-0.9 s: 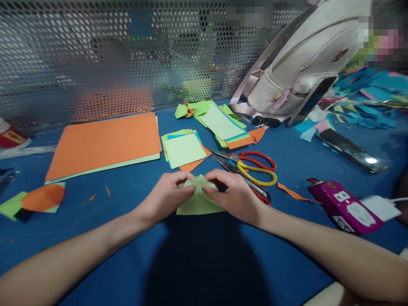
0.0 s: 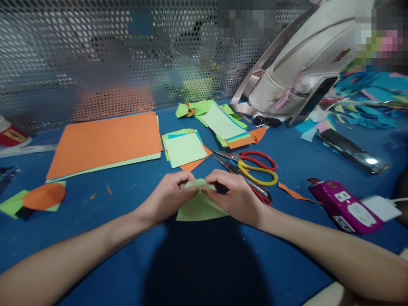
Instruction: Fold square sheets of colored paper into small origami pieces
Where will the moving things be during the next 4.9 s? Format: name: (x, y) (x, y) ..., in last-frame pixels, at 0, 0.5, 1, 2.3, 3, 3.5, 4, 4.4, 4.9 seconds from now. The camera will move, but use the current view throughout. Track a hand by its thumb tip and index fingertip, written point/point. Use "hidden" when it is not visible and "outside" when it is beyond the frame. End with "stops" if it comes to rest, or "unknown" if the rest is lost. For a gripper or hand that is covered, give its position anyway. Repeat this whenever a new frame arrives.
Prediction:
left hand: (199, 187)/(195, 193) (199, 188)/(199, 189) (198, 186)/(203, 187) (197, 194)/(201, 186) (202, 191)/(199, 188) (200, 188)/(198, 188) (197, 191)/(200, 187) (193, 190)/(199, 192) (193, 193)/(201, 193)
right hand: (206, 188)/(205, 191) (205, 188)/(201, 190) (212, 187)/(200, 190) (204, 196)/(199, 199) (205, 196)/(203, 191) (206, 190)/(203, 194) (205, 189)/(201, 193) (205, 194)/(201, 196) (205, 194)/(201, 199)

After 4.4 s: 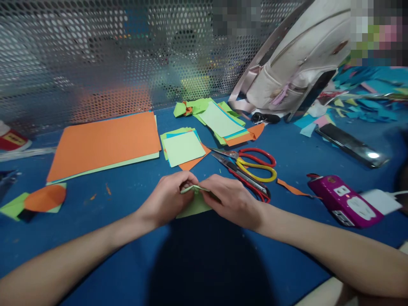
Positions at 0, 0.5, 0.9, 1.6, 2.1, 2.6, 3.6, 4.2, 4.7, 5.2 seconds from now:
light green folded origami paper: (196, 202) (196, 204) (195, 206) (196, 209) (197, 205) (199, 207) (201, 212) (201, 211) (201, 206) (203, 211)
left hand: (191, 189)/(197, 190) (191, 191)/(200, 191) (191, 191)/(195, 195) (194, 192)/(191, 199) (195, 188)/(191, 196) (190, 194)/(189, 195) (192, 200)/(192, 199) (193, 202)/(192, 197) (192, 201)/(192, 199) (191, 202)/(194, 202)
right hand: (203, 192)/(199, 194) (203, 192)/(200, 197) (203, 192)/(199, 196) (203, 196)/(192, 190) (205, 193)/(199, 194) (206, 185)/(201, 193) (205, 196)/(195, 196) (213, 193)/(198, 192) (213, 189)/(201, 193) (206, 193)/(203, 200)

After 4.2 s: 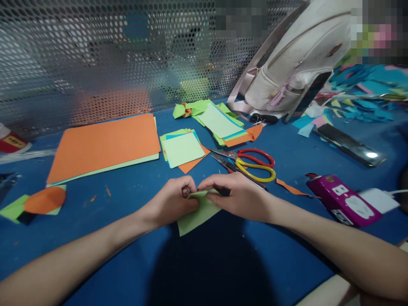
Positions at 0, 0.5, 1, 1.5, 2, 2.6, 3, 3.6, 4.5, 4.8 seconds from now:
light green folded origami paper: (200, 212) (200, 207) (202, 212) (203, 214) (201, 212) (201, 209) (201, 214) (198, 182) (193, 186) (192, 189)
left hand: (192, 202)/(191, 198) (192, 202)/(191, 200) (191, 203)/(194, 202) (192, 205)/(194, 204) (194, 201)/(194, 200) (195, 193)/(199, 200) (192, 198)/(196, 200) (192, 180)/(181, 183) (191, 182)/(187, 178) (191, 183)/(186, 179)
right hand: (212, 193)/(198, 192) (212, 189)/(200, 193) (205, 193)/(202, 200) (206, 195)/(204, 203) (205, 195)/(200, 198) (208, 191)/(204, 197) (205, 197)/(205, 205) (196, 189)/(194, 169) (198, 191)/(188, 179) (198, 192)/(187, 179)

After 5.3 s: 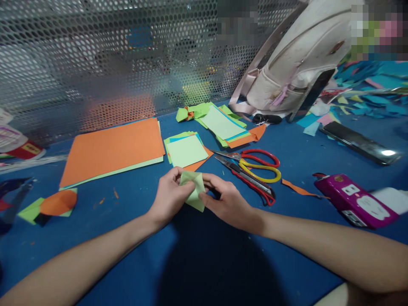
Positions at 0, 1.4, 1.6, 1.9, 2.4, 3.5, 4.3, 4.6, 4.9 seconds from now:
light green folded origami paper: (195, 190) (202, 219) (202, 220) (202, 219) (205, 215) (200, 189) (203, 192) (204, 196) (205, 196)
left hand: (193, 184)/(191, 180) (199, 207)/(205, 205) unknown
right hand: (201, 195)/(191, 179) (207, 192)/(196, 198) (203, 196)/(200, 197) (202, 191)/(199, 199) (203, 189)/(202, 192) (204, 184)/(205, 182) (205, 184)/(209, 185) (205, 185)/(202, 184) (206, 184)/(205, 190)

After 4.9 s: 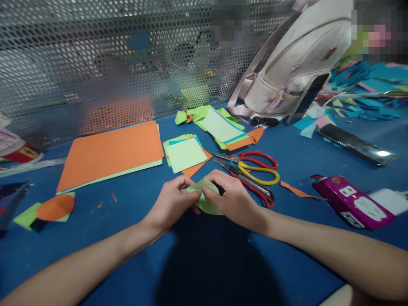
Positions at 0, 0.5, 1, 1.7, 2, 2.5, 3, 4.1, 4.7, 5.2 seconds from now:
light green folded origami paper: (205, 199) (204, 198) (208, 200) (204, 201) (204, 203) (205, 204) (206, 205) (206, 204) (207, 208) (209, 208)
right hand: (206, 186)/(205, 193) (205, 189)/(201, 189) (208, 191)/(203, 190) (209, 187)/(209, 194) (211, 190)/(203, 195) (207, 193)/(205, 197) (207, 199)/(204, 201) (212, 190)/(211, 197) (211, 196)/(205, 200) (211, 192)/(209, 199)

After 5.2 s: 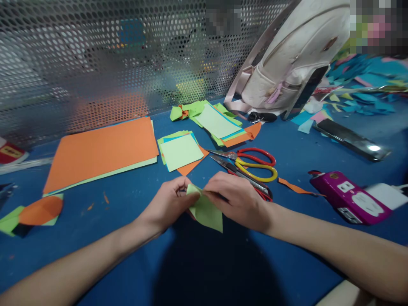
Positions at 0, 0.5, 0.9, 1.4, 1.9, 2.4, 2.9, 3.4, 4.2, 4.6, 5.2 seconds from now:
left hand: (199, 194)/(195, 197) (198, 192)/(192, 195) (198, 193)/(195, 193) (195, 188)/(197, 191) (194, 186)/(194, 187) (199, 186)/(196, 187) (197, 185)/(195, 188) (197, 188)/(198, 191) (197, 192)/(198, 195) stops
right hand: (207, 191)/(205, 199) (210, 193)/(205, 201) (210, 198)/(204, 202) (210, 196)/(205, 201) (211, 199)/(204, 199) (213, 198)/(203, 192) (209, 202)/(204, 201) (208, 190)/(207, 195) stops

